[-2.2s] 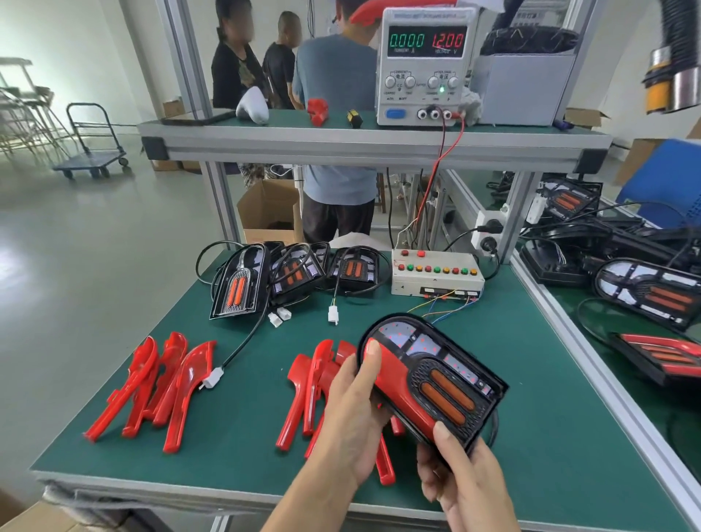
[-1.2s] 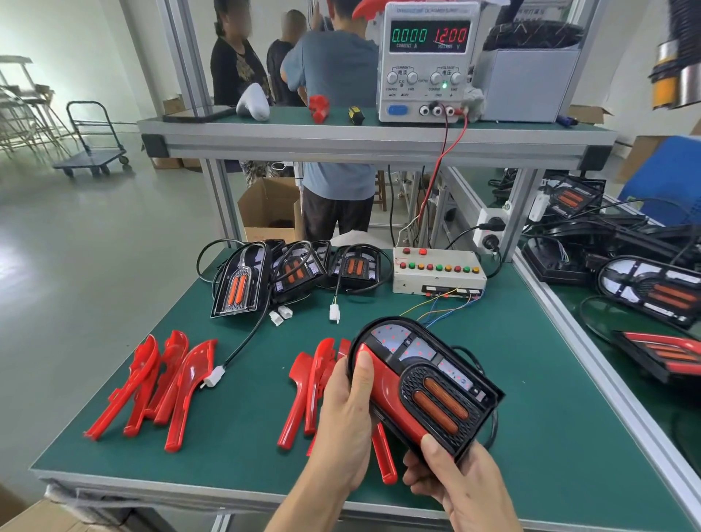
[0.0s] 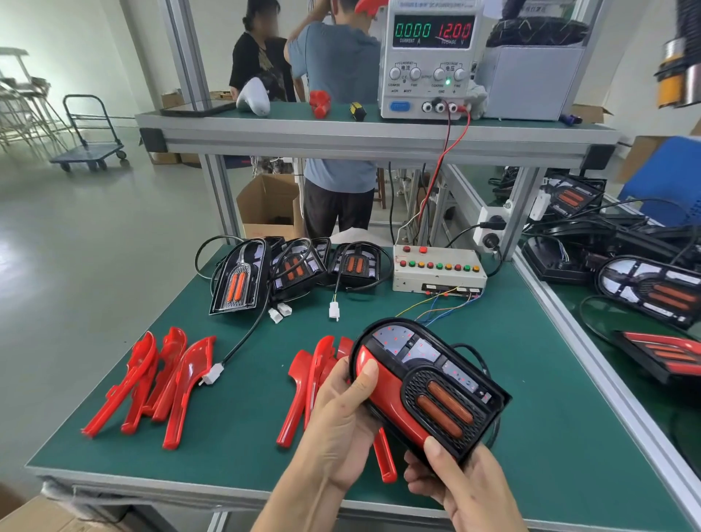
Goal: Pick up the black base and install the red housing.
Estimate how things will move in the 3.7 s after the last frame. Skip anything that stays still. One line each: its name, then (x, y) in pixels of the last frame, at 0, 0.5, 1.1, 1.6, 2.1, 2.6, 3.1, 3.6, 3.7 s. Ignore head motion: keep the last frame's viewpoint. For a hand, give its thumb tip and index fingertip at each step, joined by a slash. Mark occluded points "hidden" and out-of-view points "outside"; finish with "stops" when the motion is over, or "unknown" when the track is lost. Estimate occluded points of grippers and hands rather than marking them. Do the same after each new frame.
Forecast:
black tail light base: (429, 390) (422, 388) (424, 390) (422, 382) (432, 380) (435, 376) (451, 377) (456, 379) (457, 380)
left hand: (383, 360)/(387, 351) (367, 359)/(379, 353) (374, 363)/(379, 355) (376, 352)/(397, 356) (395, 375)/(408, 368) (396, 377)/(409, 363) (426, 397)/(429, 374) (436, 401)/(430, 378) (434, 396)/(425, 376)
right hand: (420, 454)/(414, 436) (419, 447)/(417, 427) (409, 445)/(411, 435) (426, 430)/(427, 425) (434, 419)/(452, 394) (451, 411)/(460, 392) (415, 409)/(408, 395) (419, 411)/(413, 394) (418, 410)/(415, 393)

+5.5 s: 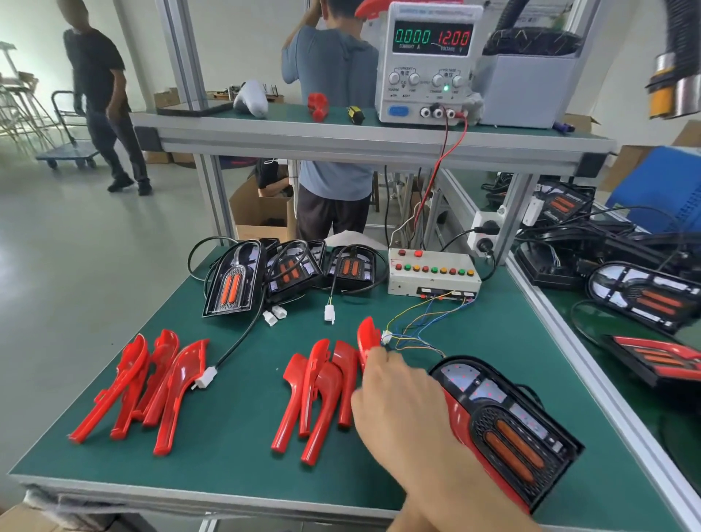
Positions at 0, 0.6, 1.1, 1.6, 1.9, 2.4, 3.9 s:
black tail light base: hidden (469, 433) (463, 437) (457, 440) (454, 436) (452, 435) (447, 429)
curved red housing piece: hidden (489, 371) (475, 387) (464, 388) stops

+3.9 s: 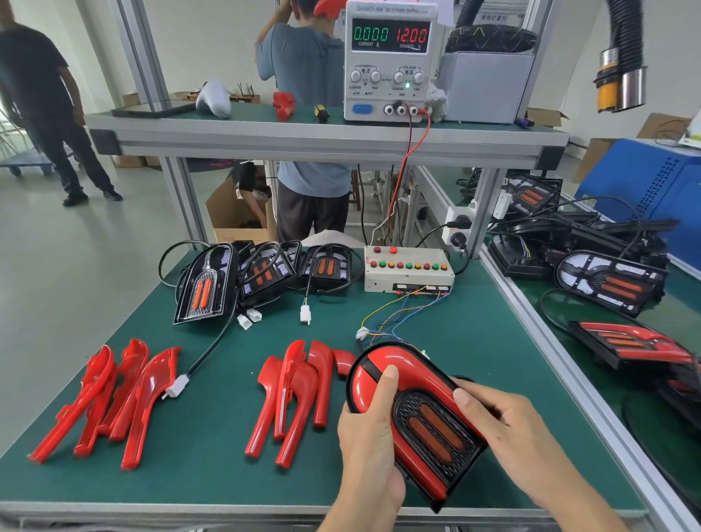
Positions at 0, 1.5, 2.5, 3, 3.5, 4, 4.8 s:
black tail light base: (417, 422) (439, 423) (441, 428) (440, 424) (446, 418) (447, 419) (441, 422)
curved red housing piece: (428, 380) (445, 385) (437, 391) (436, 382) (437, 377) stops
left hand: (403, 372)/(395, 378) (414, 365)/(413, 378) (422, 388)/(420, 377) (424, 385)/(414, 370) (414, 369)/(420, 372) (419, 377)/(425, 374) (414, 373)/(422, 372)
right hand: (455, 393)/(433, 376) (462, 386)/(442, 372) (442, 388)/(429, 389) (427, 383)/(435, 398) (438, 375)/(437, 386) (420, 377)/(432, 387) (416, 374)/(431, 388)

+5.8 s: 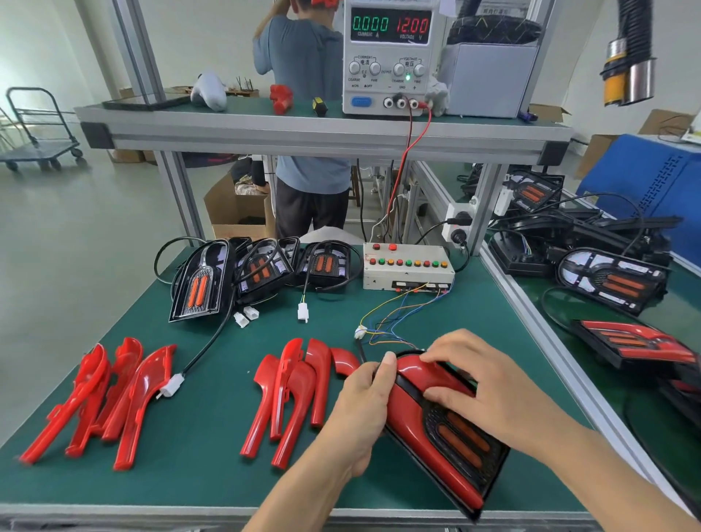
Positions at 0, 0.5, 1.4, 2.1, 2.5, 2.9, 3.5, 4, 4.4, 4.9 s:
black tail light base: (445, 428) (441, 423) (436, 425) (433, 425) (430, 427) (431, 424) (428, 418) stops
left hand: (390, 348)/(399, 383) (387, 337)/(397, 376) (378, 335)/(394, 375) (371, 335)/(403, 367) (413, 364)/(400, 371) (411, 361)/(401, 367) (408, 359)/(401, 359) (430, 385)/(400, 362) (424, 383)/(398, 363) (420, 373)/(400, 364)
right hand: (423, 393)/(417, 359) (440, 379)/(442, 357) (439, 391)/(436, 362) (438, 401)/(439, 371) (436, 399)/(433, 367) (437, 383)/(440, 352) (434, 374)/(434, 398) (438, 375)/(437, 403) (460, 378)/(432, 381) (468, 400)/(443, 397)

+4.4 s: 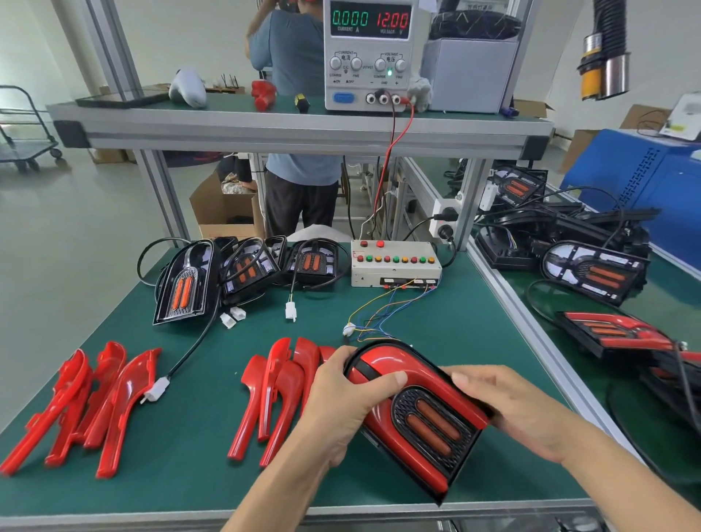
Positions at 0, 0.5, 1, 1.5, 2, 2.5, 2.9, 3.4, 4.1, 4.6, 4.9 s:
black tail light base: (417, 415) (416, 413) (416, 419) (416, 417) (421, 418) (422, 420) (426, 421) (435, 431) stops
curved red housing piece: (427, 375) (426, 374) (427, 380) (425, 379) (423, 374) (427, 378) (434, 381) (433, 380) (427, 391) (427, 395) (430, 396)
left hand: (410, 379)/(385, 359) (406, 369)/(387, 360) (395, 349)/(385, 366) (390, 353)/(382, 362) (387, 344)/(382, 359) (390, 346)/(386, 361) (390, 344)/(386, 360) (409, 366)/(408, 370) (403, 357)/(408, 372) (401, 366)/(408, 372) (403, 356)/(412, 372)
right hand: (446, 373)/(419, 377) (454, 394)/(430, 391) (450, 401)/(429, 387) (448, 393)/(428, 380) (434, 383)/(420, 379) (442, 370)/(420, 357) (473, 347)/(473, 335) (407, 390)/(431, 400) (414, 370)/(418, 395) (412, 375)/(430, 401) (413, 366)/(426, 398)

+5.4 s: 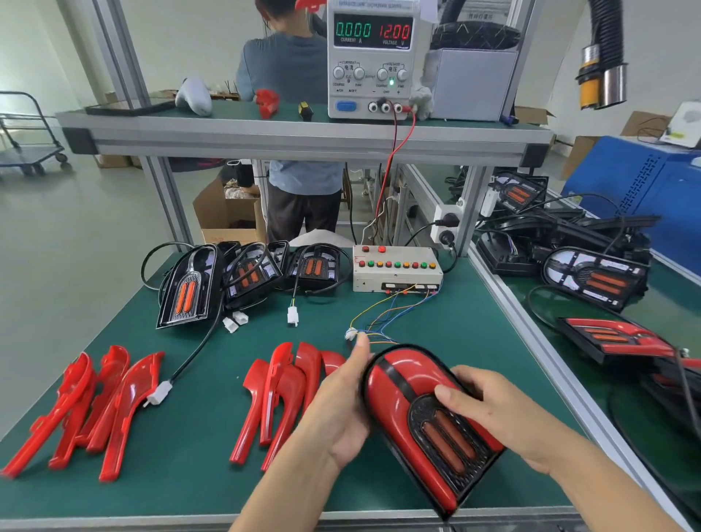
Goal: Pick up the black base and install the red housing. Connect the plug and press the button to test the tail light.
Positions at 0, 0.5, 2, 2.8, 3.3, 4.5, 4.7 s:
black tail light base: (434, 423) (502, 402) (474, 404) stops
curved red housing piece: (433, 378) (538, 382) hidden (507, 422) stops
white plug on black cable: (350, 333) (350, 333) (470, 323) (452, 325) (437, 320) (442, 326) (448, 328)
white tester connector with coloured wires: (412, 354) (412, 354) (412, 354) (425, 307) (427, 313) (435, 320) (443, 323)
left hand: (373, 338)/(399, 362) (374, 365)/(368, 373) (424, 342)/(422, 330) (421, 311)/(420, 323) (422, 314)/(420, 329) (430, 343)/(435, 317) (394, 301)/(404, 283)
right hand: (429, 388)/(431, 396) (516, 384)/(509, 403) (462, 339)/(454, 349) (453, 329)/(456, 353) (436, 327)/(447, 352) (437, 325)/(447, 353) (442, 332)/(453, 363)

